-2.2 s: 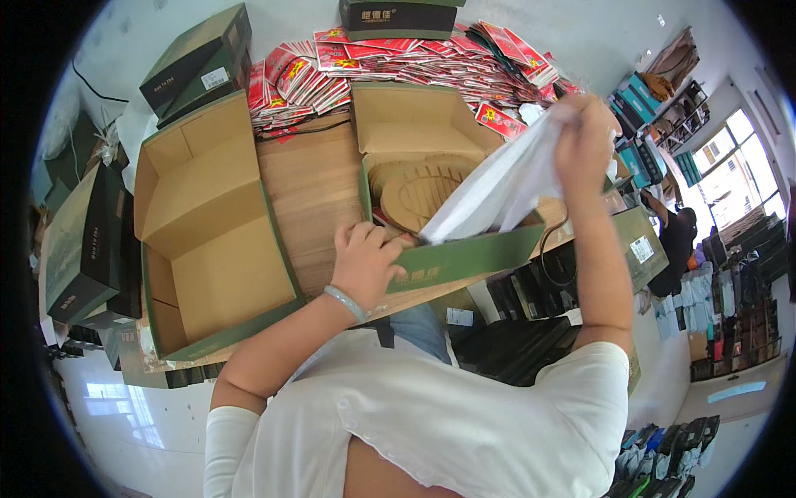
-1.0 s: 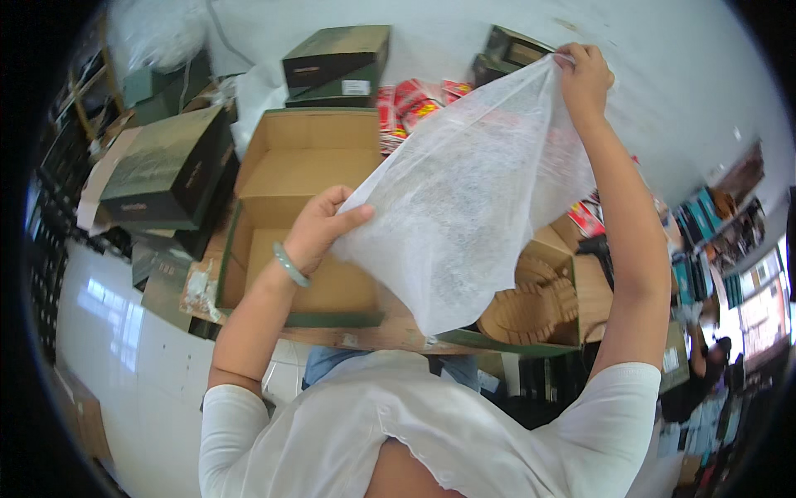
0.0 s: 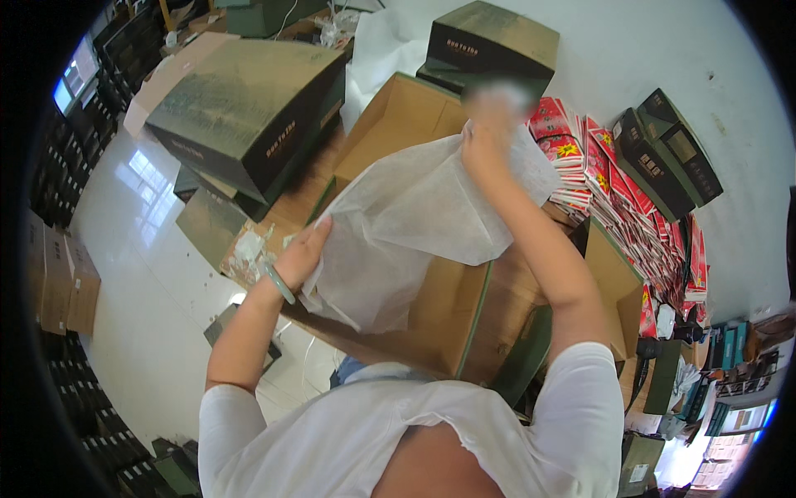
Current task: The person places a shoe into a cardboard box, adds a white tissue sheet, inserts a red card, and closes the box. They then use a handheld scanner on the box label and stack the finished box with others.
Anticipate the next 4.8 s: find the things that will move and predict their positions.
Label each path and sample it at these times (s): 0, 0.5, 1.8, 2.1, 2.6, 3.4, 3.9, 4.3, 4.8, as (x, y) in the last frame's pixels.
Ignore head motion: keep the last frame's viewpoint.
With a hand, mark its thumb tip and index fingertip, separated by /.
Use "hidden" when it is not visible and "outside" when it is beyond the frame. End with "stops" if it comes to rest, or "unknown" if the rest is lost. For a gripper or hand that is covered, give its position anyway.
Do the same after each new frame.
white tissue sheet: (417, 218) (469, 255) (504, 261) (496, 256) (501, 248) (480, 243) (493, 252) (472, 257) (474, 249)
large green cardboard shoebox: (398, 237) (439, 271) (468, 288) (466, 282) (476, 275) (469, 287) (471, 275) stops
left hand: (329, 220)/(340, 228) (399, 253)/(415, 265) (410, 267)/(431, 275) (414, 266)/(430, 275) (404, 262)/(422, 270) (387, 261)/(404, 262) (384, 252)/(377, 234) (388, 265)/(398, 273) (397, 277)/(407, 283)
right hand: (466, 131)/(476, 93) (503, 314)/(508, 257) (466, 299)/(467, 286) (450, 311)/(446, 296) (437, 300)/(438, 292) (665, 343)/(666, 345) (565, 283)/(566, 267) (476, 211)/(475, 191) (454, 178)/(452, 173)

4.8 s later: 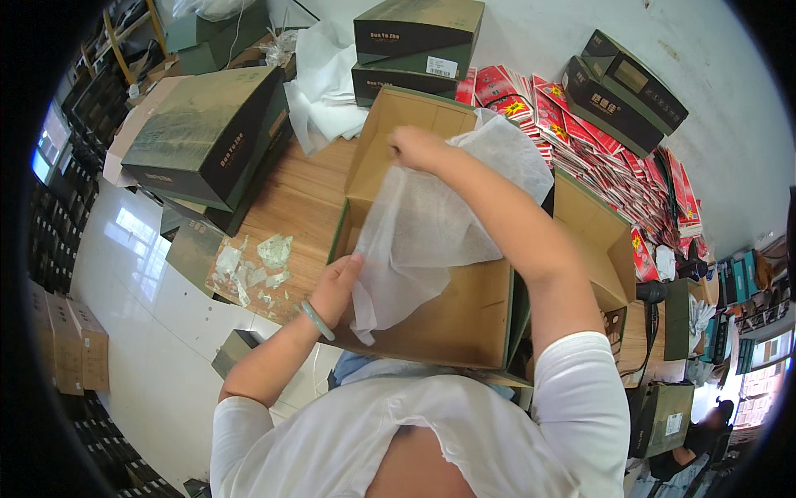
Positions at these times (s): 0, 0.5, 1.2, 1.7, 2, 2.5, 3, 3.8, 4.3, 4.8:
white tissue sheet: (429, 218) (404, 195) (420, 206) (416, 230) (421, 236) (420, 230) (415, 226) (409, 241) (405, 247) (400, 256)
large green cardboard shoebox: (429, 243) (425, 241) (414, 266) stops
left hand: (358, 259)/(371, 264) (331, 245)/(344, 243) (327, 221)/(332, 220) (337, 245)/(348, 214) (330, 248)/(346, 228) (340, 256)/(358, 221) (338, 268)/(337, 252) (313, 280)/(322, 266) (315, 298)/(322, 255) (304, 320)/(338, 270)
right hand: (397, 157)/(394, 154) (435, 163)/(440, 152) (500, 174)/(508, 178) (459, 272)/(459, 244) (508, 207)/(494, 197) (484, 221)/(488, 223) (425, 281)/(450, 250) (448, 300)/(450, 276) (418, 317)/(428, 272) (422, 359)/(394, 300)

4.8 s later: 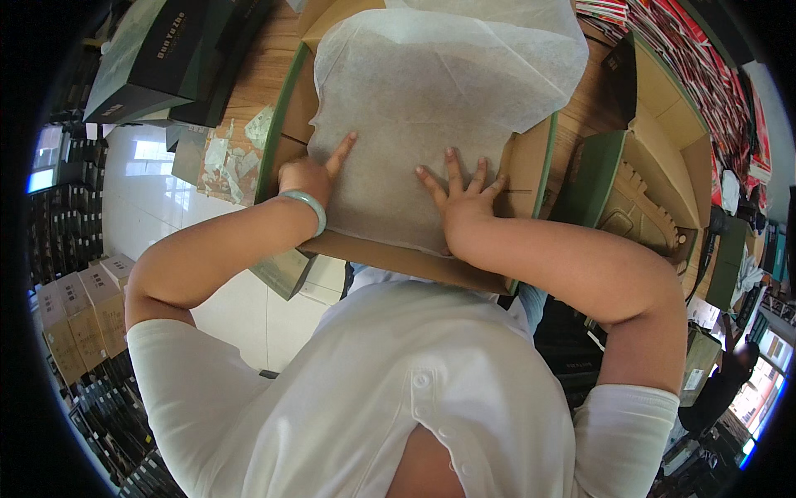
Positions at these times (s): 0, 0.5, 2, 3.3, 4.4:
white tissue sheet: (429, 112) (430, 105) (427, 85) (481, 81) (481, 81)
large green cardboard shoebox: (417, 124) (417, 124) (417, 124) (432, 88) (477, 95)
tan boot: (622, 296) (622, 296) (622, 296) (622, 296) (628, 192)
left hand: (309, 204)/(347, 136) (320, 192)/(363, 143) (355, 11)/(341, 12) (294, 159)/(267, 108) (346, 148)/(332, 103)
right hand: (457, 245)/(422, 169) (473, 242)/(438, 178) (421, 173)/(439, 112) (661, 270)/(679, 203) (603, 234)/(670, 202)

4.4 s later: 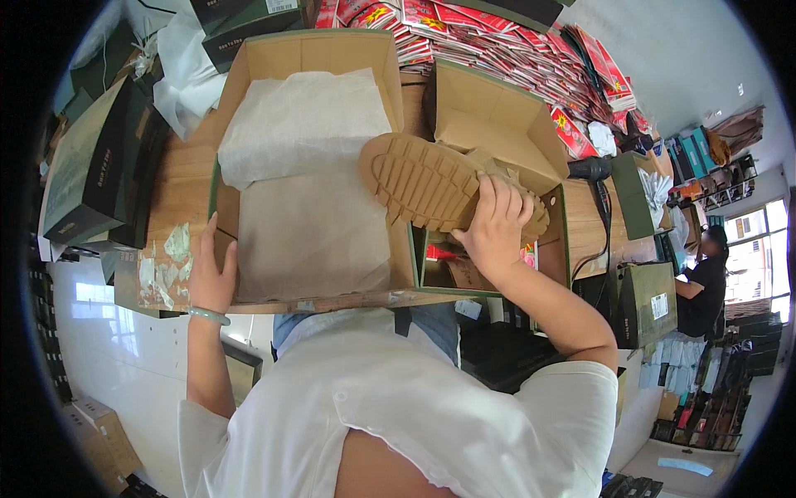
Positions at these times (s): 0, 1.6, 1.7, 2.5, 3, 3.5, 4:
large green cardboard shoebox: (311, 174) (295, 173) (299, 174) (320, 169) (312, 175) (310, 170) (321, 182)
tan boot: (448, 187) (315, 261) (316, 260) (333, 261) stops
tan boot: (498, 172) (498, 172) (498, 172) (469, 212) (514, 168) (274, 216) (270, 201)
left hand: (231, 245)/(214, 214) (216, 253)/(210, 226) (217, 253)/(216, 228) (268, 267)/(272, 257) (273, 265)/(275, 259) (280, 276)/(273, 275) (279, 272)/(280, 259)
right hand: (453, 232)/(482, 171) (281, 297)/(287, 252) (281, 296)/(289, 251) (497, 232)/(506, 181) (536, 209)/(567, 189) (324, 209)/(324, 160) (318, 188)/(316, 151)

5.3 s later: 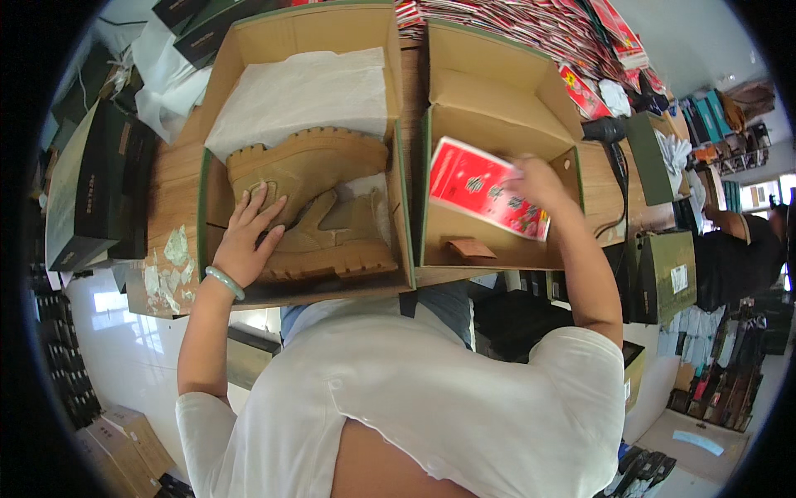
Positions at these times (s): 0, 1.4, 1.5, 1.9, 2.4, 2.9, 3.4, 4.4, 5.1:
tan boot: (298, 168) (252, 188) (249, 199) (251, 202) (267, 171) (307, 159) (287, 174) (271, 180) (263, 173)
red insole packet card: (489, 189) (501, 172) (501, 172) (501, 172) (501, 172) (501, 172) (504, 185) (498, 157) (516, 146)
left hand: (278, 233)/(281, 201) (254, 252)/(254, 252) (257, 250)/(259, 250) (260, 247)/(264, 249) (284, 226)/(284, 207) (261, 206)/(274, 196) (245, 235)/(246, 238) (239, 236)/(239, 236) (232, 230)/(230, 230)
right hand: (505, 189)/(511, 172) (273, 206)/(261, 189) (263, 196)/(261, 183) (253, 178)/(257, 164) (254, 193)/(258, 184) (244, 202)/(246, 201) (505, 168)/(519, 177) (521, 176)/(522, 172) (533, 165)/(531, 161)

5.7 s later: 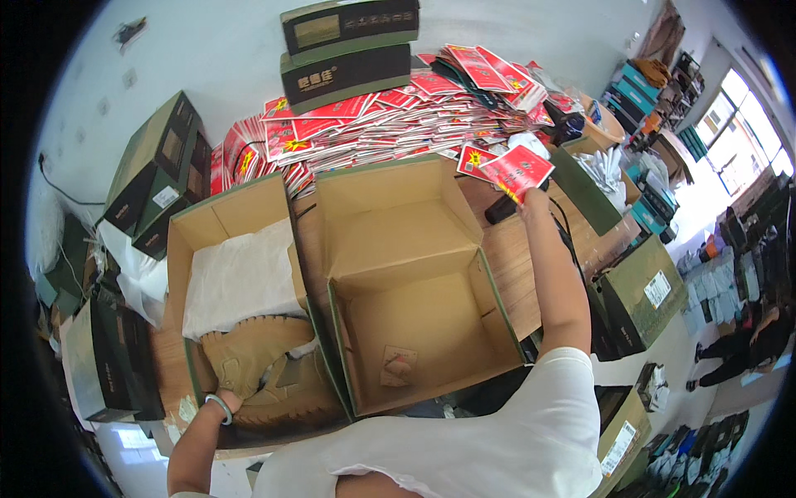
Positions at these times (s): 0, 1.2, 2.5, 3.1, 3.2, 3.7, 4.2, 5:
red insole packet card: (516, 172) (501, 158) stops
red insole packet card: hidden (294, 105) (294, 105) (328, 109) (332, 109) (325, 117) (307, 140) (265, 200)
left hand: (242, 397)/(239, 397) (234, 410)/(228, 393) (273, 390)/(272, 357) (259, 390)/(262, 363) stops
right hand: (525, 183)/(522, 182) (273, 337)/(261, 320) (257, 168)/(261, 145) (355, 120)/(366, 109) (374, 112)/(387, 108) (349, 131)/(351, 138) (322, 150)/(325, 157) (315, 203)/(291, 193)

